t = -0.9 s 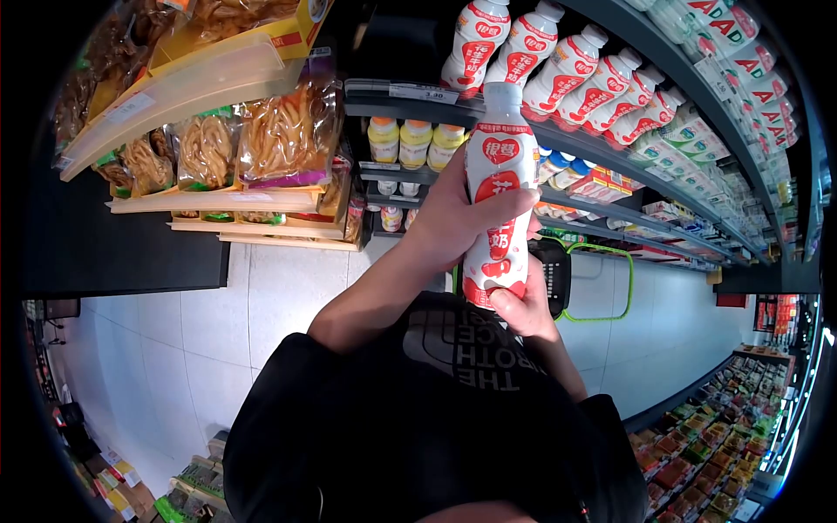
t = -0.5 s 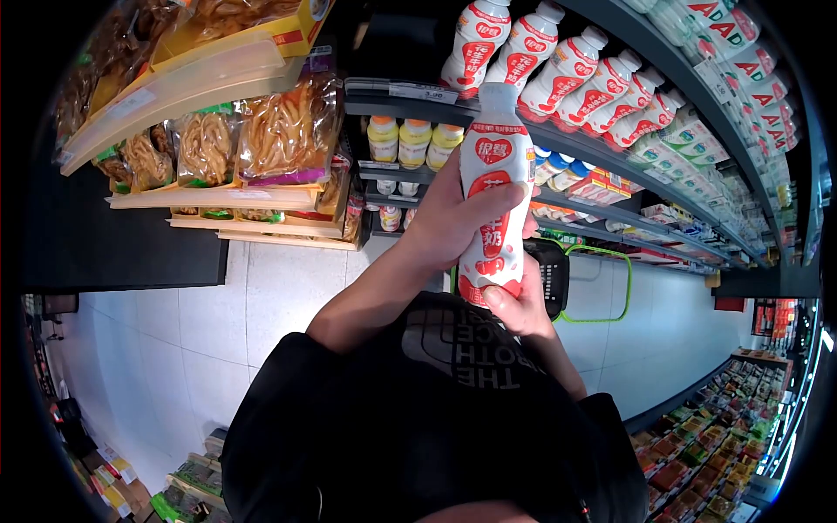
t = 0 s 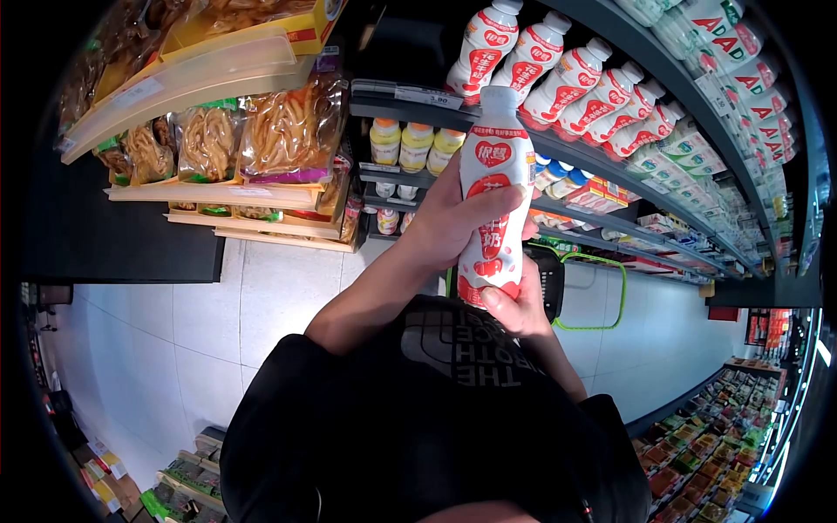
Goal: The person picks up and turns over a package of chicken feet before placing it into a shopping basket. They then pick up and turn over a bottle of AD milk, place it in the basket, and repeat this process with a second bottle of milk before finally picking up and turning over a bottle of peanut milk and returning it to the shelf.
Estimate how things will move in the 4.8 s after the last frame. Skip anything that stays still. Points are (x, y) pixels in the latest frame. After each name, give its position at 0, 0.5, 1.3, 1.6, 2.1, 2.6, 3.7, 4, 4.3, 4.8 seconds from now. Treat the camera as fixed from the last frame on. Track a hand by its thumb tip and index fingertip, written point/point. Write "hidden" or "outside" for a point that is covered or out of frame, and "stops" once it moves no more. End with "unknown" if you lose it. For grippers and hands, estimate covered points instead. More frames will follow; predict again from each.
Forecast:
white and red peanut milk bottle: (494, 200) (491, 202) (488, 200) (486, 202) (486, 200) (487, 186) (467, 203) (468, 201) (473, 197) (474, 193)
left hand: (522, 192)/(516, 161) (516, 199)/(515, 161) (512, 198)/(514, 160) (510, 200)/(511, 163) (468, 156)/(505, 167) (447, 142)/(490, 147) (410, 149)/(490, 164) (411, 151)/(491, 164) (452, 164)/(495, 157) (478, 176)/(497, 173)
right hand: (483, 294)/(473, 257) (481, 297)/(473, 258) (480, 296)/(471, 259) (480, 295)/(471, 259) (490, 283)/(471, 251) (479, 270)/(512, 224) (464, 282)/(507, 242) (461, 283)/(509, 238) (457, 282)/(509, 236) (454, 279)/(512, 235)

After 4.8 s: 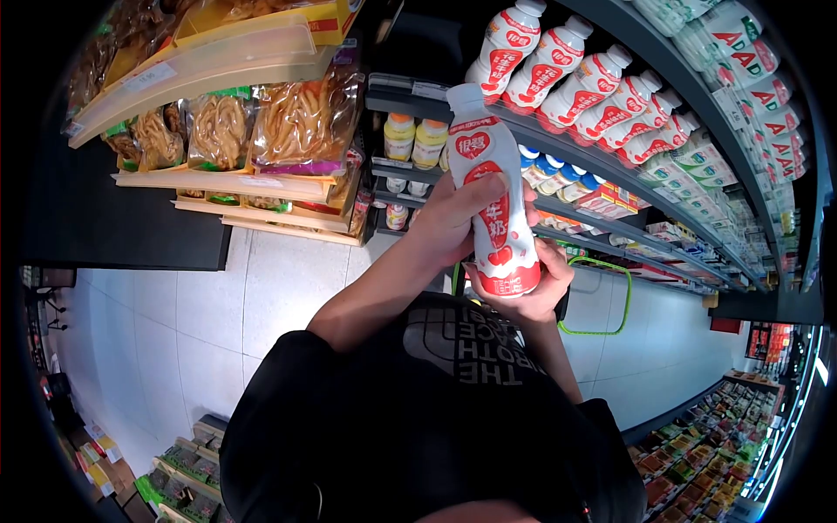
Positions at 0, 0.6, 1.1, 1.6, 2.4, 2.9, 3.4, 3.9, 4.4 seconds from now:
white and red peanut milk bottle: (492, 195) (497, 197) (493, 198) (495, 197) (507, 172) (475, 170) (457, 75) (441, 26) (438, 21)
left hand: (498, 178)/(516, 175) (521, 223)/(519, 181) (516, 210)/(514, 178) (513, 210)/(519, 185) (526, 236)/(516, 156) (502, 218)/(485, 156) (456, 109)/(438, 53) (447, 59)/(423, 13) (445, 62)/(434, 12)
right hand: (467, 279)/(528, 239) (466, 280)/(537, 241) (466, 279)/(533, 240) (465, 280)/(533, 239) (560, 247)/(498, 238) (486, 258)/(495, 218) (456, 112)/(479, 50) (437, 16)/outside (436, 18)/outside

